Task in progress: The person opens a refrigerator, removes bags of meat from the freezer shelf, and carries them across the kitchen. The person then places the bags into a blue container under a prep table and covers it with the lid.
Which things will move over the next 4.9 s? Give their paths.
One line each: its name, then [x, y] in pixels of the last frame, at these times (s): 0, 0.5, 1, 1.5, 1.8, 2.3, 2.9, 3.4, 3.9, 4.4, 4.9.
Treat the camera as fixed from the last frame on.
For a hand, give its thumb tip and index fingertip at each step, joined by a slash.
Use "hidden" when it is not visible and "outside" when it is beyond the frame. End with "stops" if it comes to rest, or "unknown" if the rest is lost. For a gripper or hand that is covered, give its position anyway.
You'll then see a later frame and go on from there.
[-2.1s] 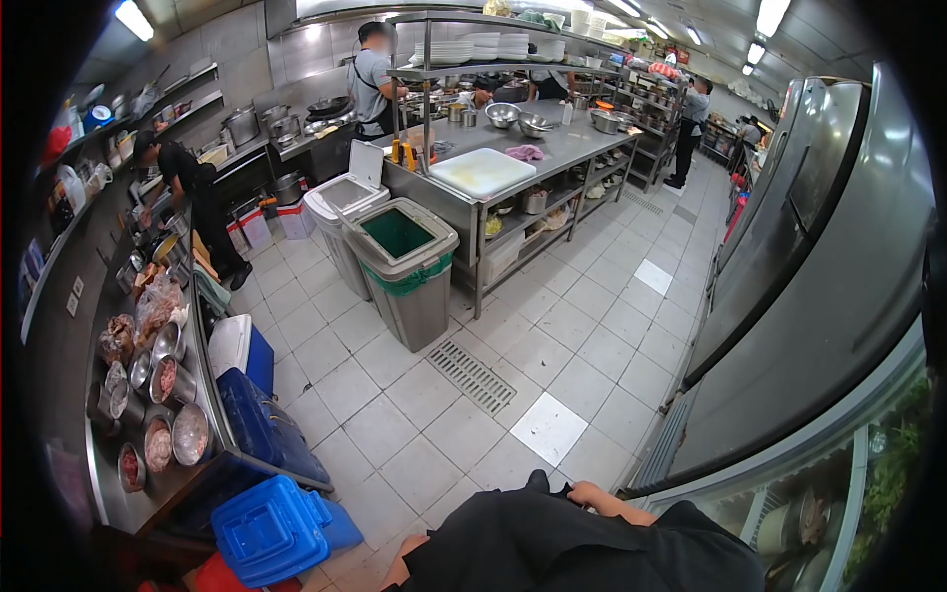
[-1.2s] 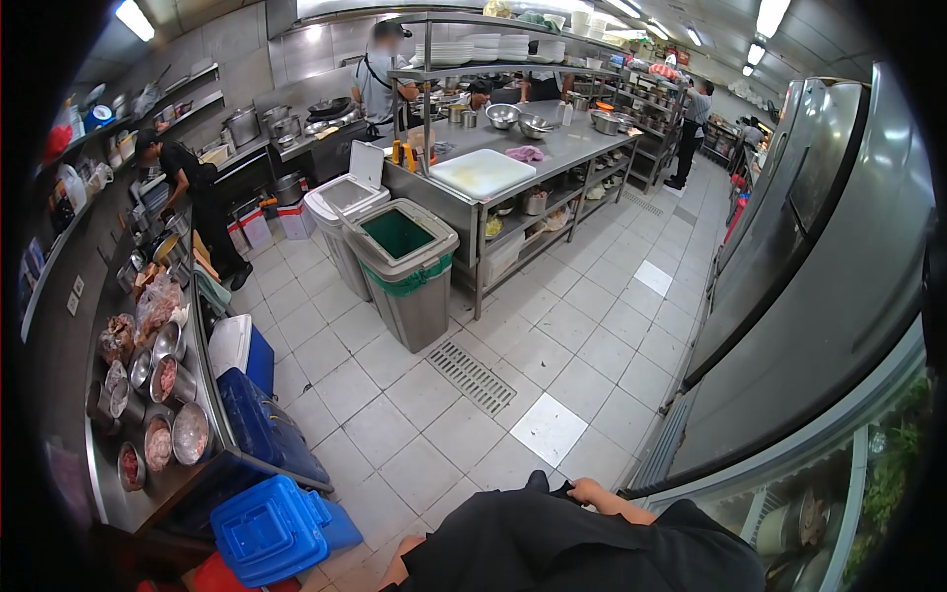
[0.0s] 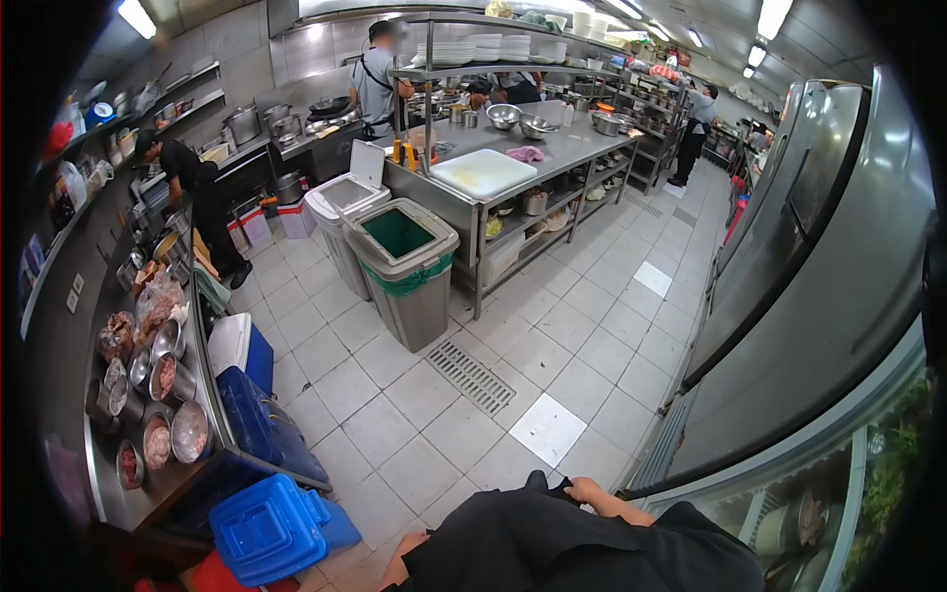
steel refrigerator door: [824, 323] [824, 323] [824, 323] [824, 323] [824, 323] [824, 323] [824, 323] [814, 332] [823, 318] [795, 273] [736, 219]
right hand: [563, 490]/[572, 489] [562, 491]/[573, 491] [561, 493]/[567, 490] [562, 493]/[568, 491] [561, 493]/[568, 492] [559, 492]/[569, 491] [588, 476]/[593, 477] [731, 432]/[742, 449] [727, 436]/[738, 450] [668, 378]/[679, 387] [629, 409]/[628, 413]

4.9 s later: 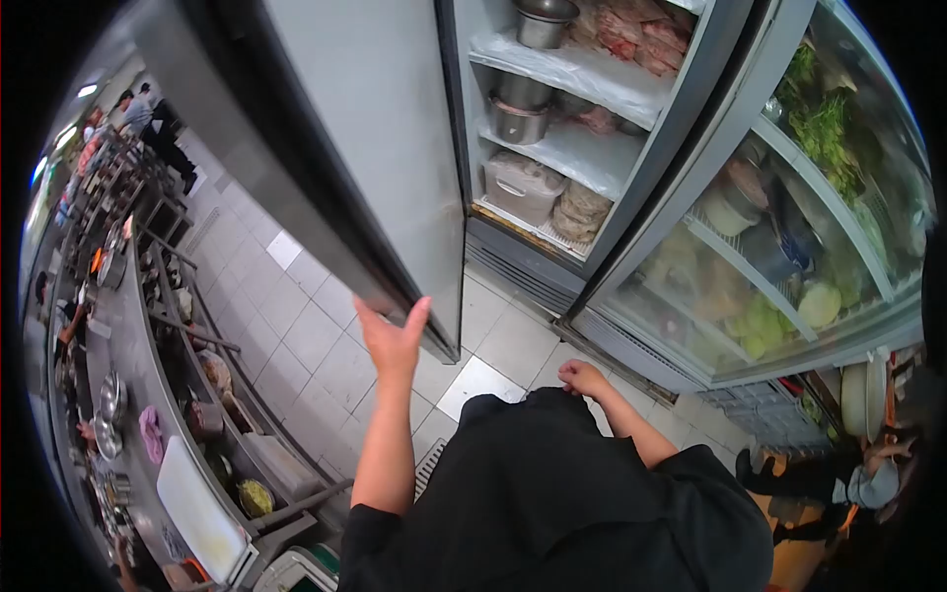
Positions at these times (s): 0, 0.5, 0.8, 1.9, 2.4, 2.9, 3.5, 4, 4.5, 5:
steel refrigerator door: [355, 141] [340, 132] [359, 157] [376, 147] stops
two stacked steel pots of meat: [521, 108] [521, 108] [521, 108] [521, 108] [521, 108] [517, 108] [499, 136] [530, 67] [619, 45] [620, 49]
left hand: [429, 302]/[365, 285] [311, 301]/[298, 296] [305, 281]/[292, 294] [358, 270]/[351, 283] [446, 196]/[439, 189] [494, 128]/[492, 133] [461, 152]/[474, 154] [467, 89]/[474, 91] [490, 173]/[492, 172] [451, 240]/[451, 241]
right hand: [559, 375]/[560, 373] [562, 355]/[564, 357] [542, 314]/[543, 316] [574, 104]/[586, 101] [544, 132]/[560, 118] [517, 118]/[538, 115] [502, 165]/[520, 154] [521, 92]/[553, 85] [608, 54]/[634, 58] [611, 58]/[636, 52]

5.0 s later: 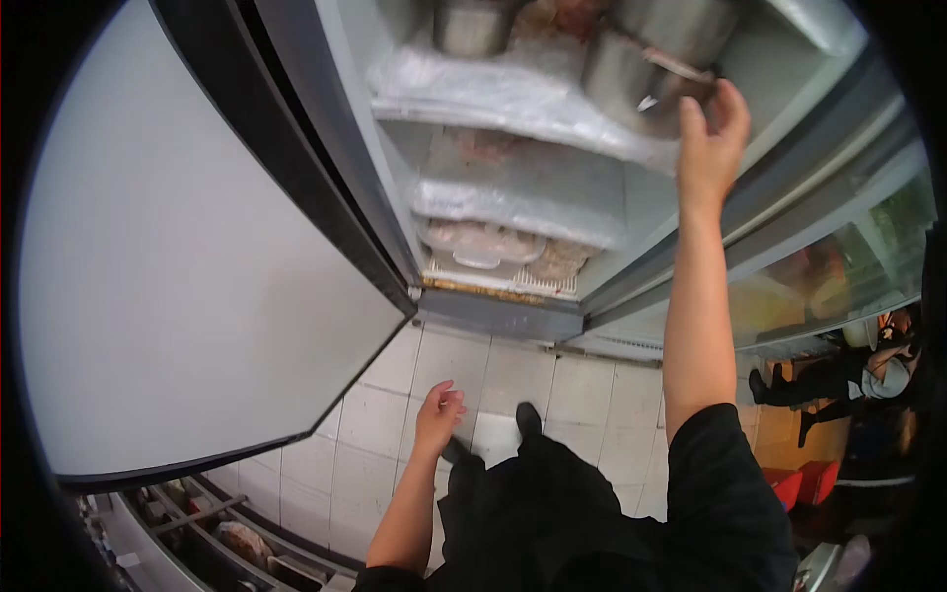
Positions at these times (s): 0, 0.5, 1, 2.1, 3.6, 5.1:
two stacked steel pots of meat: [658, 56] hidden hidden hidden [639, 84] [639, 84]
meat bag with black handwriting: hidden hidden hidden [511, 123] [576, 191] [586, 193]
left hand: [460, 397]/[454, 385] [422, 391]/[417, 384] [461, 406]/[459, 403] [448, 432]/[442, 433] [465, 364]/[460, 359] [440, 404]/[437, 404]
right hand: [689, 99]/[721, 87] [531, 244]/[535, 229] [517, 148]/[522, 139] [470, 67]/[478, 43] [614, 166]/[615, 157] [549, 68]/[547, 63]

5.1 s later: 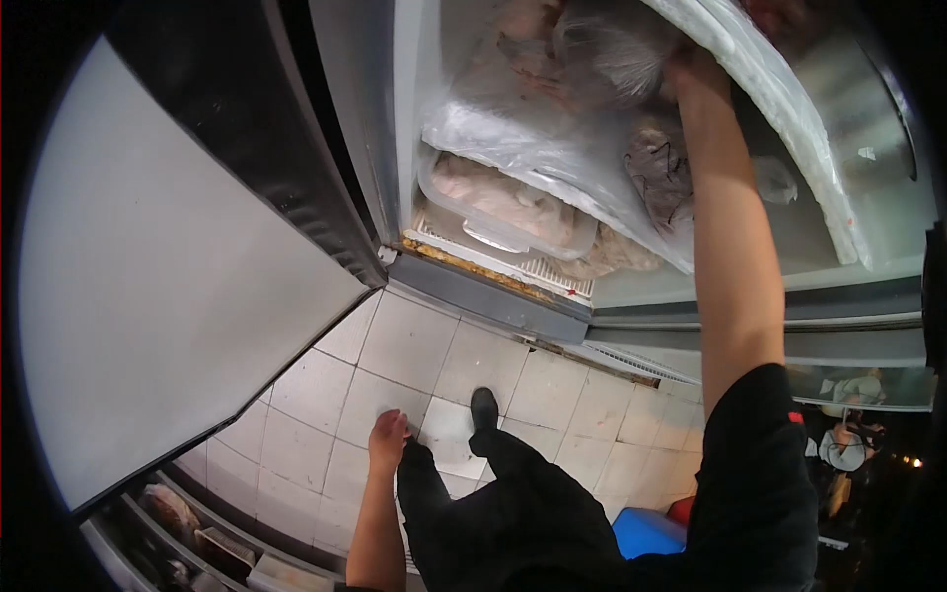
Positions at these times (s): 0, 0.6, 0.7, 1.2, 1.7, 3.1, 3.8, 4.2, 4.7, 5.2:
knotted bag of dark meat: [610, 52] [447, 283] [445, 313] [417, 377] [400, 372] [582, 114] [601, 78] stops
bagged pork cut with purple stamp: hidden [555, 36] [555, 36] [555, 36] [546, 29] [657, 427] [609, 265] [549, 197] [552, 179] [565, 175]
large bagged pink pork cut: [657, 84] [657, 84] [657, 84] [657, 84] [657, 84] [657, 84] [657, 84] [650, 78] [642, 72] [640, 64]
left hand: [403, 418]/[398, 413] [405, 341]/[439, 315] [412, 368]/[437, 354] [387, 395]/[403, 377] [383, 404]/[384, 385] [505, 71]/[513, 72] [426, 250]/[503, 183] [429, 176]/[476, 141] [442, 170]/[481, 139] [470, 166]/[493, 136]
right hand: [703, 17]/[695, 11] [501, 370]/[494, 346] [483, 409]/[472, 393] [578, 22]/[585, 25] outside [697, 433]/[670, 405] [666, 269]/[651, 201] [630, 63]/[636, 59] [623, 60]/[626, 53] [622, 53]/[623, 43]

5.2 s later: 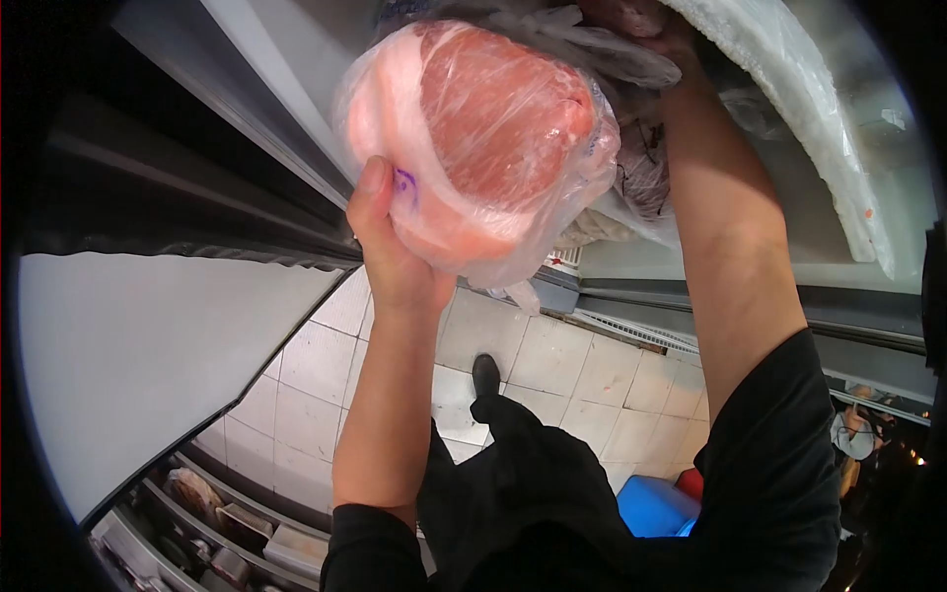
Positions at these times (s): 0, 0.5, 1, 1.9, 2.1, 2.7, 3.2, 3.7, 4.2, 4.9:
bagged pork cut with purple stamp: [476, 148] [486, 146] [489, 148] [489, 143] [489, 145] [488, 143] [427, 159] [386, 326] [365, 407] [342, 541]
large bagged pink pork cut: [621, 15] [614, 12] [617, 14] [613, 14] [615, 15] [650, 21] [646, 130] [533, 357] [502, 421] [431, 502]
left hand: [363, 157]/[418, 111] [377, 154]/[423, 109] [385, 157]/[432, 112] [389, 147]/[433, 111] [388, 150]/[432, 115] [391, 146]/[435, 109] [316, 177]/[370, 130] [327, 360]/[348, 316] [325, 444]/[332, 394] outside/[327, 558]
right hand: [597, 4]/outside outside outside outside outside [699, 35]/[688, 11] [712, 208]/[701, 157] [609, 426]/[592, 374] [560, 484]/[552, 458] [541, 501]/[482, 475]

